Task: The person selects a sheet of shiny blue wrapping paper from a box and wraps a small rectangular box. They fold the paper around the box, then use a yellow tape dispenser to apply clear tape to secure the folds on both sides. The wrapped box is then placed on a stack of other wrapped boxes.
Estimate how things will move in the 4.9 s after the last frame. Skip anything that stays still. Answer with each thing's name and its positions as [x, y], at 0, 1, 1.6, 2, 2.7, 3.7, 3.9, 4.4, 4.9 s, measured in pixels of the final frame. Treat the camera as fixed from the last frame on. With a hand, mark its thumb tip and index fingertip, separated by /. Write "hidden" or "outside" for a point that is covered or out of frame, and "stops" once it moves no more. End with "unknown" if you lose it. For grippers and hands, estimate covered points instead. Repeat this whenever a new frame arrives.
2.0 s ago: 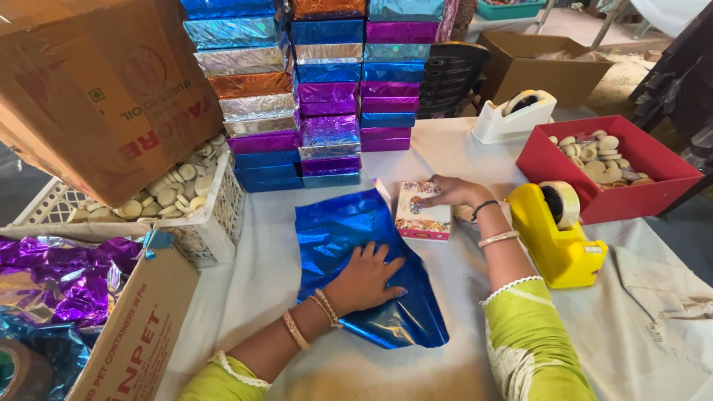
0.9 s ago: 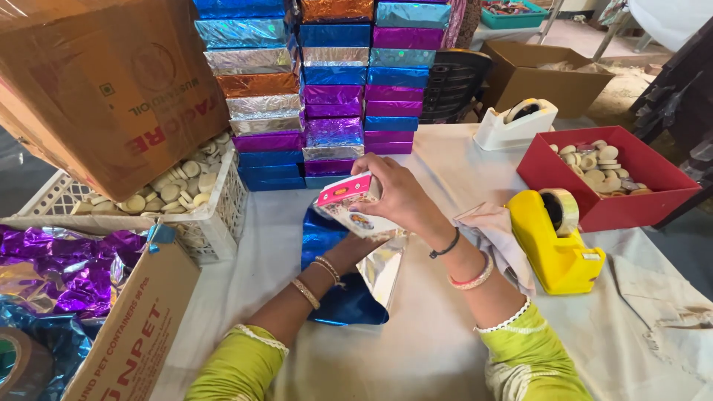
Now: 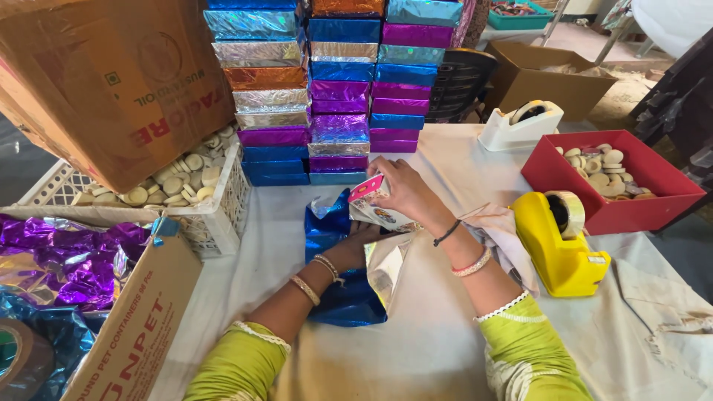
shiny blue wrapping paper: [350, 265] [347, 269] [368, 256] [354, 238] [364, 230] [367, 237] stops
small printed rectangular box: [381, 204] [351, 230] [369, 244] [372, 241] [374, 215] [370, 223] stops
left hand: [388, 258]/[400, 232] [336, 196]/[337, 209] [354, 215]/[350, 198] [382, 259]/[382, 213] [370, 245]/[378, 198] [352, 252]/[372, 206] stops
right hand: [369, 205]/[372, 173] [371, 260]/[339, 222] [374, 218]/[368, 204] [401, 224]/[399, 207] [407, 218]/[413, 213] [392, 233]/[389, 200] [389, 234]/[389, 194] [419, 192]/[419, 191] [394, 206]/[395, 200]

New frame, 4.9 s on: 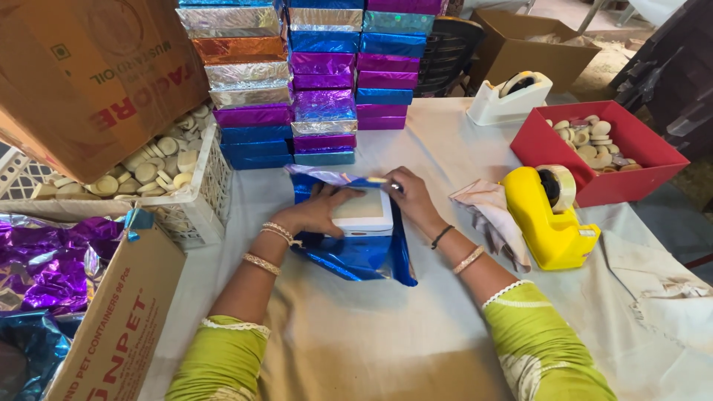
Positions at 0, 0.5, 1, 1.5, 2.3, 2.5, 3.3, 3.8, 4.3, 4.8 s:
shiny blue wrapping paper: [354, 225] [358, 222] [351, 217] [355, 213] [354, 212] [353, 213] [352, 209] [359, 207] [353, 206] [347, 210]
left hand: [339, 238]/[361, 192] [345, 233]/[361, 189] [364, 280]/[361, 241] [348, 219]/[342, 215] [347, 197]/[340, 193] [344, 195]/[339, 191] [345, 194]/[345, 190] [353, 200]/[344, 192] [351, 199]/[344, 193] [342, 188]/[344, 198]
right hand: [382, 188]/[383, 182] [390, 198]/[394, 192] [370, 216]/[371, 200] [377, 207]/[377, 203] [392, 252]/[383, 218] [392, 247]/[380, 213] [394, 230]/[399, 224] [411, 213]/[415, 200] [365, 208]/[362, 187] [363, 215]/[366, 201]

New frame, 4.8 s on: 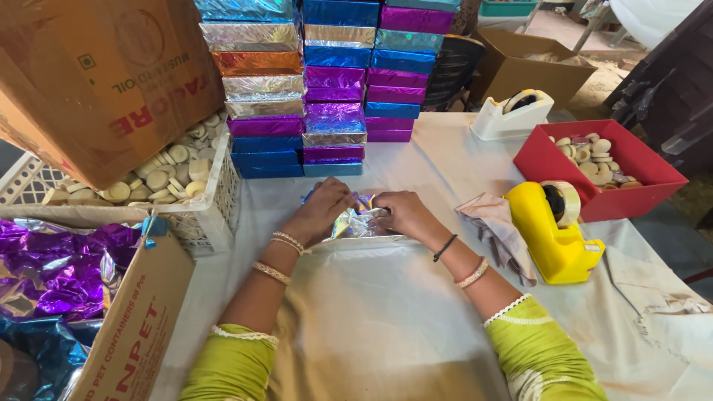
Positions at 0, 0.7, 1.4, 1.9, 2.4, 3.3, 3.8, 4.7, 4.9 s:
shiny blue wrapping paper: [356, 219] [354, 221] [365, 231] [367, 243] [369, 236] [363, 236] [359, 235] [354, 229] [350, 230]
small printed rectangular box: hidden hidden [359, 229] [372, 227] [376, 225] [370, 226] [366, 219] [364, 214] [360, 214]
left hand: [353, 198]/[353, 207] [336, 221]/[342, 219] [353, 217]/[361, 214] [359, 253]/[367, 227] [368, 232]/[379, 220] [359, 245]/[375, 228] [356, 239]/[373, 224] [349, 230]/[361, 211] [353, 231]/[364, 211]
right hand: [371, 224]/[374, 211] [375, 222]/[376, 215] [376, 245]/[386, 232] [402, 247]/[388, 219] [398, 216]/[387, 196] [408, 195]/[407, 198] [387, 240]/[379, 216] [387, 229]/[385, 214] [384, 228]/[385, 214]

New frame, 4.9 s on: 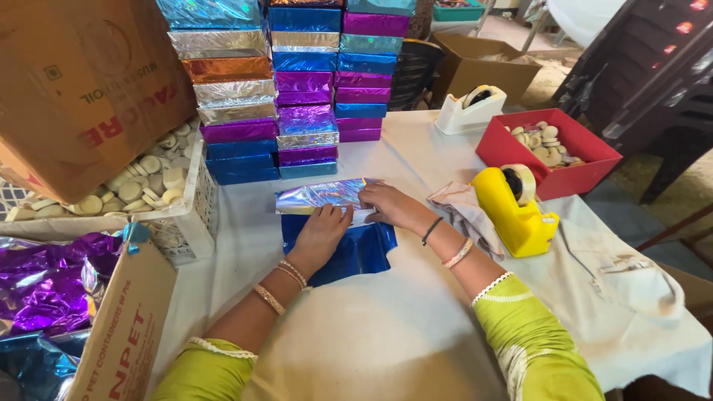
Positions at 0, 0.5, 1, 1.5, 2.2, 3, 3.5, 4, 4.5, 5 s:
piece of clear tape: hidden hidden hidden [543, 205] [549, 216] [551, 225] [552, 229] [416, 200] [347, 202] [341, 187]
right hand: [369, 223]/[369, 209] [444, 213]/[445, 206] [557, 208]/[557, 209] [549, 206]/[548, 207] [557, 213]/[561, 212] [555, 229]/[556, 230] [549, 234]/[551, 235] [414, 201]/[417, 195] [347, 205]/[348, 200] [338, 183]/[342, 177]

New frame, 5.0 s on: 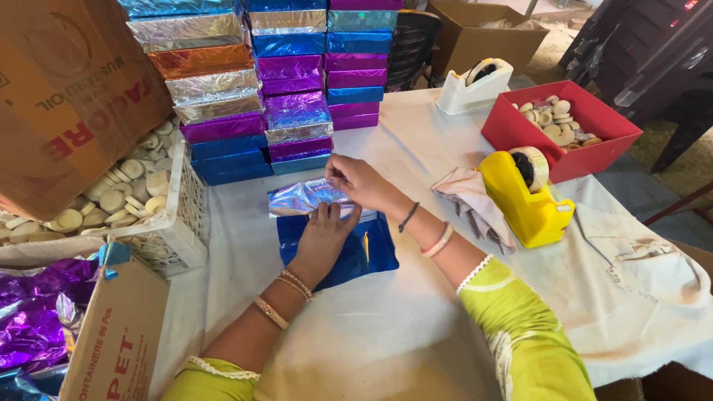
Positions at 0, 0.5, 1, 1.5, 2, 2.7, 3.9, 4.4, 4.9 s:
shiny blue wrapping paper: [332, 228] [334, 224] [333, 224] [330, 224] [329, 223] [327, 224] [331, 223] [335, 208] [336, 204]
piece of clear tape: [333, 186] [341, 201] [339, 201] hidden hidden hidden hidden hidden hidden
left hand: [339, 229]/[357, 204] [337, 229]/[356, 203] [338, 230]/[355, 208] [337, 229]/[352, 211] [338, 230]/[356, 205] [334, 228]/[337, 202] [349, 239]/[343, 216] [336, 232]/[341, 228] [327, 195]/[326, 186]
right hand: [330, 181]/[333, 175] [341, 204]/[340, 202] [342, 210]/[339, 202] [340, 208]/[339, 190] [341, 207]/[353, 184] [358, 182]/[355, 175] [367, 214]/[345, 212] [366, 216]/[347, 212] [352, 193]/[361, 202]

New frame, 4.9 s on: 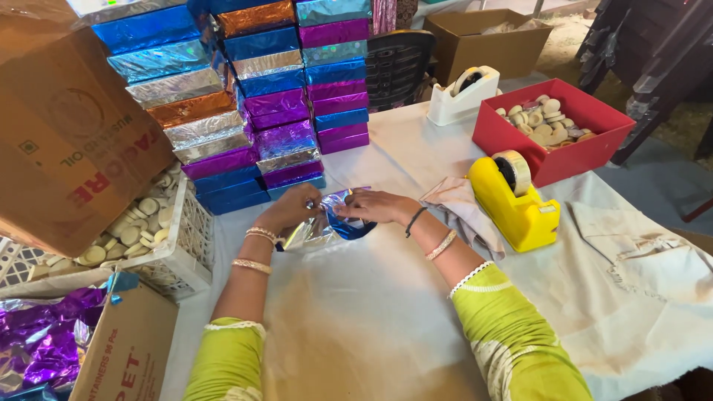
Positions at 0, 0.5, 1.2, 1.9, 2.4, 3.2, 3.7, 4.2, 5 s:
shiny blue wrapping paper: [326, 221] [330, 220] [341, 217] [340, 218] [343, 214] [336, 216] [335, 215] [333, 212] [322, 222]
left hand: [319, 213]/[318, 205] [322, 216]/[318, 209] [322, 212]/[324, 201] [317, 215]/[346, 205] [317, 216]/[347, 204] [311, 208]/[319, 196] [307, 243]/[290, 243] [311, 228]/[308, 217] [357, 233]/[336, 211]
right hand: [336, 209]/[351, 217] [358, 253]/[355, 219] [378, 206]/[375, 206] [376, 198]/[379, 197] [392, 186]/[388, 175] [339, 221]/[336, 208] [336, 221]/[332, 206] [335, 218]/[331, 207] [355, 203]/[350, 197]

